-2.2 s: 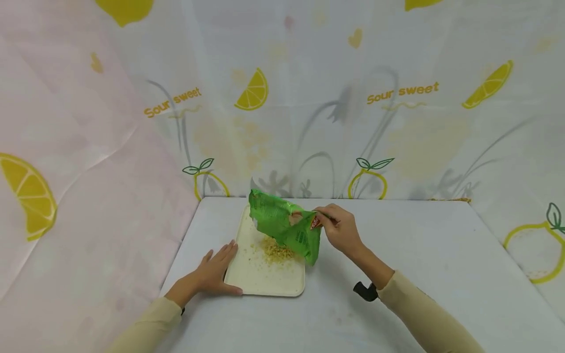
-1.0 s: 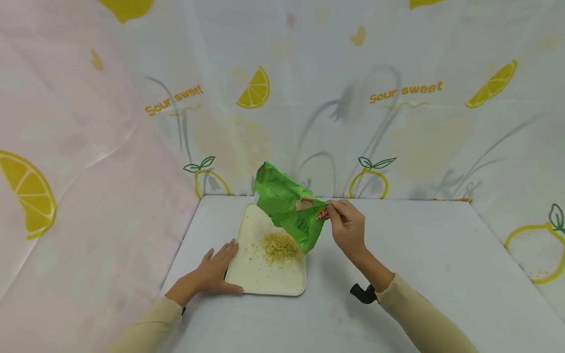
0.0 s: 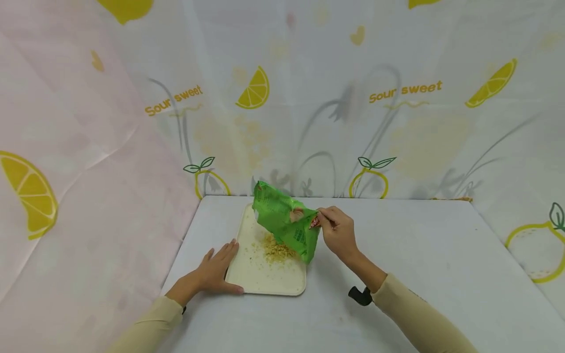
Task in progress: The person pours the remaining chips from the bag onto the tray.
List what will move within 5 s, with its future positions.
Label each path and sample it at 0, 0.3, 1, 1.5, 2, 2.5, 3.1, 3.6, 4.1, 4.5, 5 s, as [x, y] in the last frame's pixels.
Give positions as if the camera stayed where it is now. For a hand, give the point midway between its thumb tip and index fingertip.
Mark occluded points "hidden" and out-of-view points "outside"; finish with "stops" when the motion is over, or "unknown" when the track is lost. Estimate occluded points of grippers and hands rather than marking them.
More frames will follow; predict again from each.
green chip bag: [286, 220] [285, 218] [284, 222] [289, 202] [290, 221] [288, 223] [286, 223] [285, 215] [292, 203] [291, 220] [287, 225]

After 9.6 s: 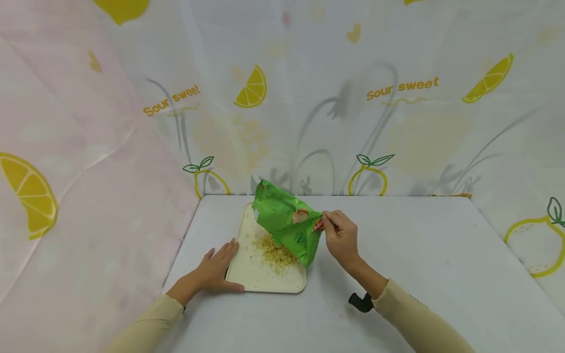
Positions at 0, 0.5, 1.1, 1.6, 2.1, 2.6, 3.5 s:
green chip bag: [288, 221] [287, 219] [288, 222] [292, 212] [286, 218] [304, 223] [317, 225]
right hand: [317, 215] [317, 215] [317, 220] [322, 228] [316, 240] [316, 224] [334, 229]

